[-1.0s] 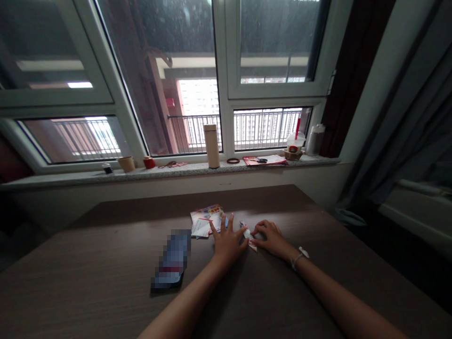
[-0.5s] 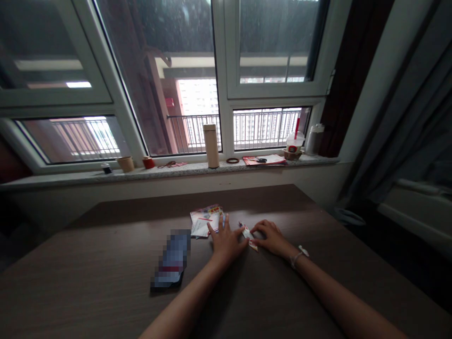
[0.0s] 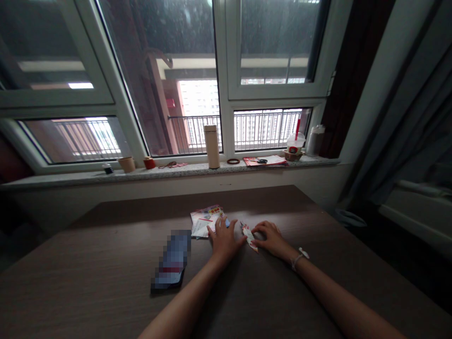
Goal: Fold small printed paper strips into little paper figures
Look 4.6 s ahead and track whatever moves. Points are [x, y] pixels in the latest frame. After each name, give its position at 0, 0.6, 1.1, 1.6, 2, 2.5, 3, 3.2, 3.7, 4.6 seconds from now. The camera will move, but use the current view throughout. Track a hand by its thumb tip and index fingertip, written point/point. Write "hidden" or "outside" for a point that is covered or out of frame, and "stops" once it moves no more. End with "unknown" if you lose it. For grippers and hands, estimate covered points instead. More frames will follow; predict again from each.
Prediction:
left hand: [244, 236]/[237, 222] [241, 233]/[240, 232] [243, 229]/[242, 228] [243, 227]/[243, 228] [243, 225]/[243, 226] [242, 224]/[242, 226] [241, 225]/[241, 227] [241, 224]/[241, 226] [241, 222]/[240, 223] [238, 221]/[238, 223]
right hand: [253, 242]/[251, 234] [252, 241]/[250, 234] [252, 232]/[251, 231] stops

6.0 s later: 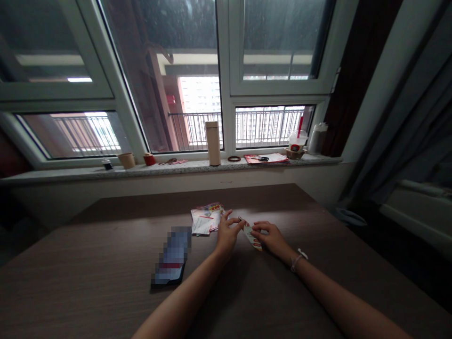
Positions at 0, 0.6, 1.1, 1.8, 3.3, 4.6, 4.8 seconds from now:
left hand: [243, 221]/[242, 223] [239, 220]/[238, 222] [237, 218]/[238, 221] [245, 234]/[245, 231] [250, 244]/[246, 233] stops
right hand: [251, 232]/[250, 232] [250, 235]/[249, 233] [251, 235]/[249, 232] [253, 235]/[252, 236] [254, 237]/[252, 235] [254, 228]/[249, 222] [254, 226]/[249, 220]

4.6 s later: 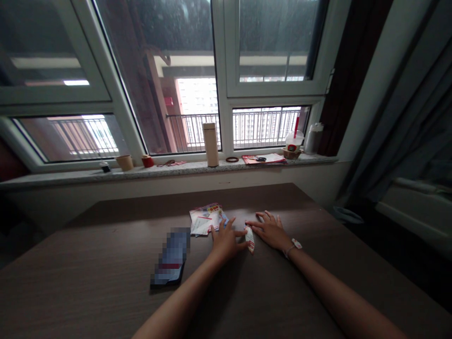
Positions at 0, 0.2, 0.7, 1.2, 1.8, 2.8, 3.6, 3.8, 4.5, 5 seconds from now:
left hand: [250, 245]/[246, 232] [250, 244]/[246, 233] [251, 244]/[246, 231] [252, 243]/[245, 230] [246, 240]/[243, 231] [245, 236]/[243, 233] [247, 251]/[244, 233] stops
right hand: [252, 228]/[248, 222] [252, 225]/[248, 220] [251, 228]/[247, 223] [248, 229]/[248, 229] [249, 238]/[248, 228] [252, 233]/[248, 229] [248, 250]/[247, 229] [249, 253]/[248, 229] [252, 242]/[249, 238] [252, 239]/[249, 240]

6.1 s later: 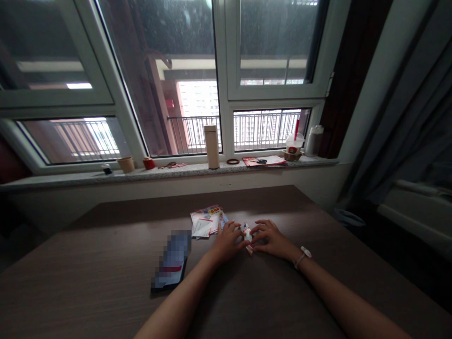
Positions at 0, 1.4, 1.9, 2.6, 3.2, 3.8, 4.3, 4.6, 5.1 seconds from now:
left hand: [248, 244]/[246, 237] [247, 245]/[246, 237] [245, 239]/[245, 239] [244, 236]/[245, 238] stops
right hand: [253, 252]/[251, 245] [252, 243]/[251, 244] [252, 242]/[249, 241] [251, 240]/[247, 239] [250, 234]/[249, 236] [250, 230]/[249, 235] stops

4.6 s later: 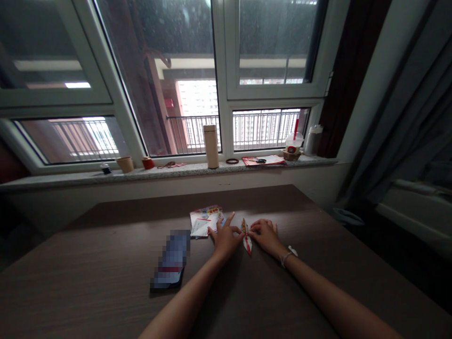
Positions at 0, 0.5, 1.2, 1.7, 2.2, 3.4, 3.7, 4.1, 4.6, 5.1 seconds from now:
left hand: [243, 234]/[243, 237] [243, 234]/[241, 234] [243, 235]/[243, 235] [243, 234]/[243, 230] [243, 233]/[242, 231] [243, 233]/[241, 231] [243, 233]/[241, 231] [244, 233]/[240, 223] [243, 233]/[239, 227] [243, 233]/[241, 233]

